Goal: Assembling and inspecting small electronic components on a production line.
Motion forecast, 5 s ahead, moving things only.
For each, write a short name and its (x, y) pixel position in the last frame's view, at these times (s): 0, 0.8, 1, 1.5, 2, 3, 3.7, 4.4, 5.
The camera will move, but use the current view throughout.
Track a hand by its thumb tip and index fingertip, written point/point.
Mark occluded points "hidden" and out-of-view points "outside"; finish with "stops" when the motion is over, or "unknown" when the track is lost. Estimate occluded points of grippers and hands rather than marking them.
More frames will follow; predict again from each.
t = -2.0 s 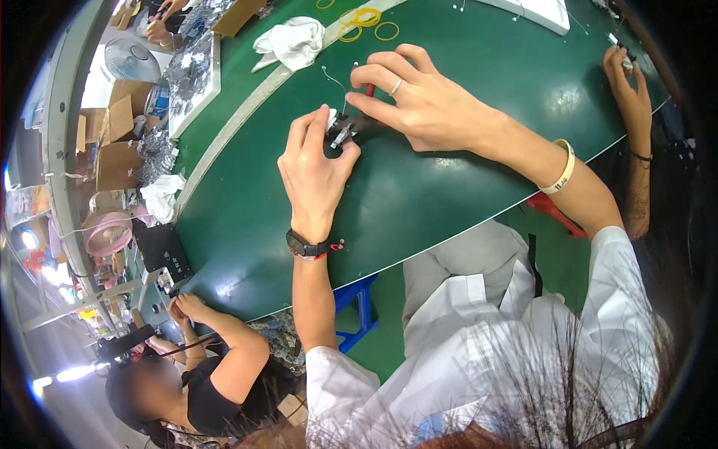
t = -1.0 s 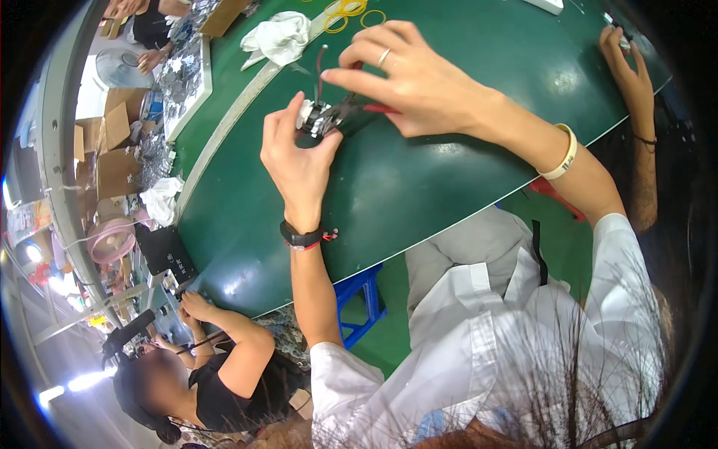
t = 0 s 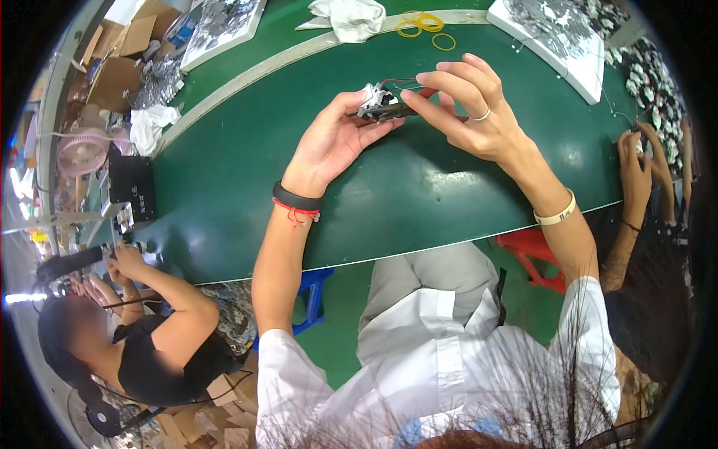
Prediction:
small black and white component with wires: (377, 102) (363, 87) (362, 88) (377, 93) (342, 80) (402, 95) (402, 96) (264, 83) (220, 120)
red-handled pliers: (413, 106) (433, 92) (432, 87) (438, 96) (425, 94) (423, 116) stops
left hand: (357, 91)/(382, 92) (381, 104)/(365, 54) (383, 107)/(366, 55) (393, 116)/(380, 64) (370, 100)/(336, 46) (393, 111)/(390, 73) (403, 110)/(396, 75) (274, 85)/(263, 83) (245, 118)/(197, 108)
right hand: (441, 105)/(410, 95) (448, 109)/(426, 75) (448, 105)/(425, 69) (449, 109)/(430, 76) (428, 112)/(424, 86) (415, 110)/(410, 78) (418, 109)/(411, 77) (427, 101)/(420, 60) (410, 114)/(403, 81)

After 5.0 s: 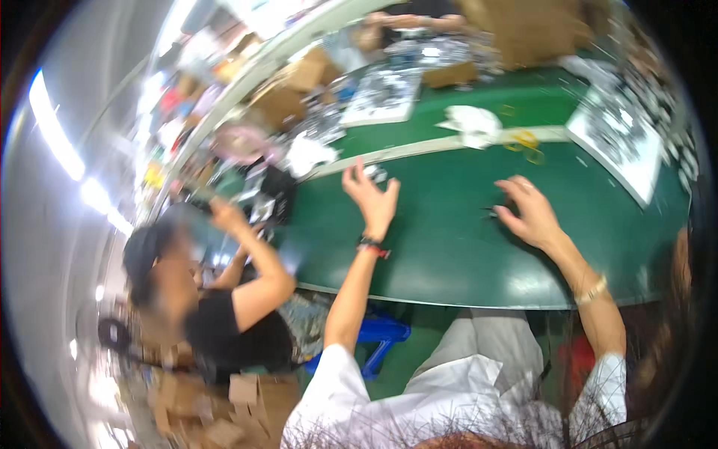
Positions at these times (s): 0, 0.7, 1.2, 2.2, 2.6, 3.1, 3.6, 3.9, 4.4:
white cloth rag: (473, 125) (488, 131) (507, 163) (513, 172) (513, 173) (514, 174) (519, 180) (524, 179) (503, 202)
left hand: (391, 181)/(360, 159) (480, 141)/(478, 131) (492, 200)/(500, 184) (493, 208)/(497, 193) (497, 207)/(503, 184) (494, 206)/(498, 190) (489, 207)/(485, 180) (497, 229)/(493, 181) (479, 194)/(470, 177)
right hand: (503, 210)/(502, 184) (498, 215)/(498, 191) (504, 192)/(501, 173) (502, 201)/(500, 179) (502, 206)/(496, 176) (496, 218)/(487, 175) (526, 177)/(494, 164) (538, 168)/(505, 162) (533, 174)/(494, 168)

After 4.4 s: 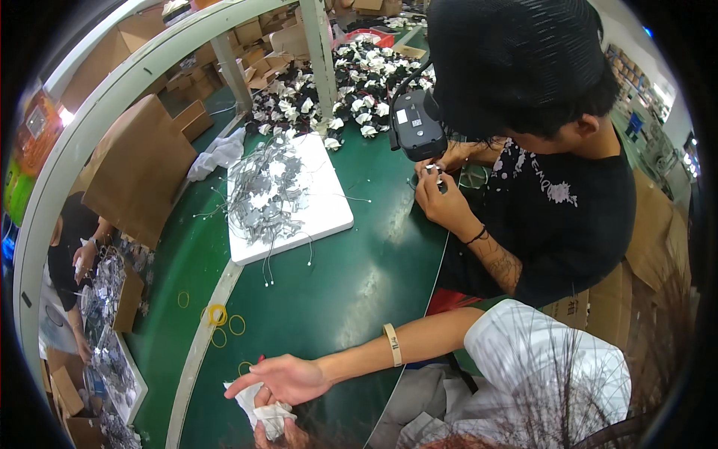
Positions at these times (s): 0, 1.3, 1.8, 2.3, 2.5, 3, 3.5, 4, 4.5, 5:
red-handled pliers: (260, 360) (260, 360) (260, 360) (281, 364) (280, 365) stops
white cloth rag: (264, 410) (190, 387) stops
left hand: (245, 396)/(225, 388) (221, 407)/(194, 396) (246, 409)/(237, 400) (288, 411)/(269, 397) (281, 408)/(267, 397) (278, 406)/(266, 398) stops
right hand: (249, 366)/(226, 393) (243, 367)/(233, 386) (270, 405)/(247, 391) (269, 395)/(250, 379) (269, 397)/(251, 380) (271, 397)/(253, 382) stops

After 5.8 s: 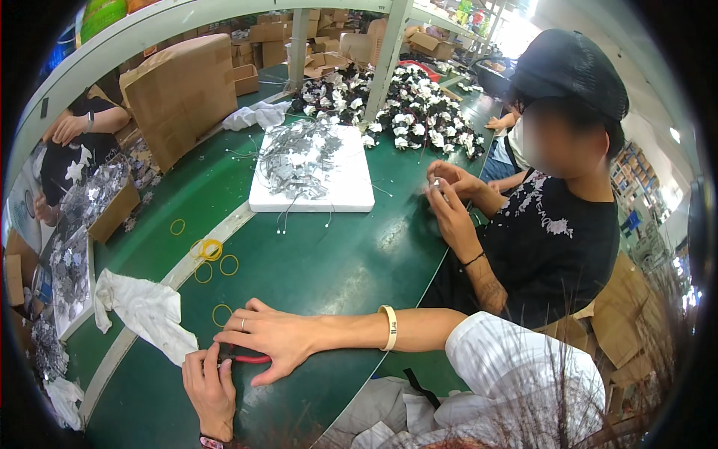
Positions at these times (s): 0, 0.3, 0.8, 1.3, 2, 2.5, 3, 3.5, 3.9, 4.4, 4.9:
red-handled pliers: (236, 354) (235, 357) (228, 329) (259, 324) (246, 314) (255, 307) (237, 322) (236, 332) (242, 361) (240, 321) (236, 326)
small black and white component with wires: (435, 185) (435, 185) (435, 185) (435, 185) (339, 387) (219, 388) (221, 375) (225, 371) (199, 389) (221, 358) (229, 364)
left hand: (227, 362)/(215, 345) (224, 363)/(212, 347) (201, 367)/(159, 369) (221, 326)/(204, 308) (225, 324)/(208, 299) (246, 371)/(186, 328) (240, 387)/(202, 348) (232, 381)/(206, 350) (218, 371)/(185, 378) (251, 372)/(207, 359) (245, 375)/(211, 348)
right hand: (259, 378)/(221, 340) (255, 372)/(220, 342) (236, 360)/(214, 330) (251, 329)/(242, 302) (242, 325)/(229, 300) (259, 314)/(235, 293) (246, 345)/(224, 313) (241, 361)/(228, 338) (252, 406)/(240, 373) (236, 370)/(230, 336) (243, 377)/(228, 341)

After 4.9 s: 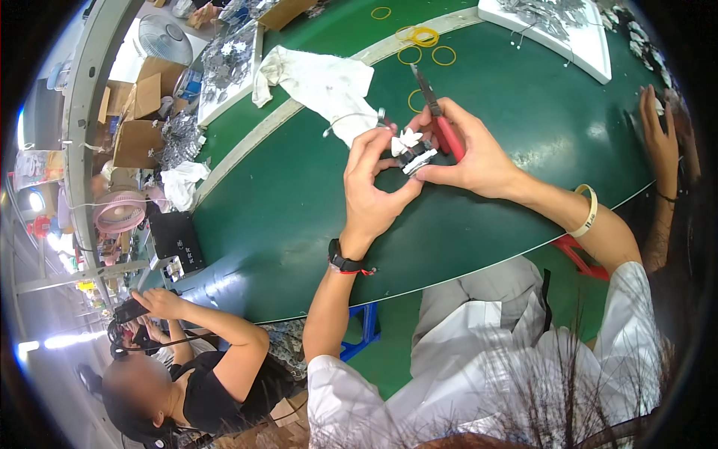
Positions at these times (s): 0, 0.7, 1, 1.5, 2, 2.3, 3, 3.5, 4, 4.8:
red-handled pliers: (436, 114) (450, 85) (425, 145) (429, 153) (427, 155) (422, 141) (419, 157) (423, 158) (428, 157) (406, 157)
small black and white component with wires: (412, 150) (409, 155) (376, 156) (373, 159) (374, 158) (339, 164) (379, 168) (385, 169) (349, 170) (369, 174)
left hand: (418, 175)/(394, 130) (403, 170)/(379, 124) (369, 171)/(349, 121) (377, 173)/(354, 124) (382, 174)/(357, 125) (358, 156)/(319, 126) (387, 171)/(381, 132) (388, 173)/(385, 134) (375, 155)/(352, 126) (358, 145)/(383, 135)
right hand: (419, 173)/(419, 128) (438, 120)/(437, 100) (452, 175)/(425, 141) (458, 180)/(422, 144) (444, 172)/(421, 144) (445, 162)/(419, 134) (436, 149)/(390, 121) (442, 146)/(392, 127) (445, 142)/(406, 129) (434, 139)/(397, 155)

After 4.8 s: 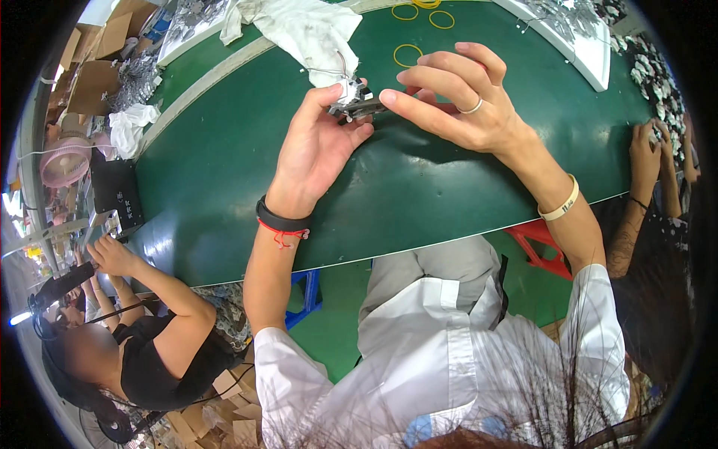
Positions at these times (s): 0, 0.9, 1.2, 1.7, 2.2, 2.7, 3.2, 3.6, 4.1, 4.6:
red-handled pliers: (387, 103) (420, 91) (418, 96) (419, 99) (419, 99) (429, 80) stops
small black and white component with wires: (353, 100) (353, 94) (361, 95) (362, 99) (355, 91) (378, 93) (365, 92) (368, 94) (367, 92) (366, 89)
left hand: (331, 86)/(360, 82) (361, 113)/(336, 58) (371, 119)/(353, 68) (373, 121)/(355, 72) (355, 105)/(343, 63) (363, 106)/(366, 68) (359, 105)/(345, 66) (359, 105)/(353, 70) (360, 104)/(357, 70) (362, 104)/(347, 65)
right hand: (420, 91)/(380, 97) (437, 107)/(409, 72) (433, 111)/(409, 76) (432, 113)/(412, 89) (424, 107)/(418, 85) (403, 107)/(400, 80) (401, 127)/(396, 61) (398, 126)/(393, 62) (400, 119)/(400, 59) (399, 121)/(395, 64)

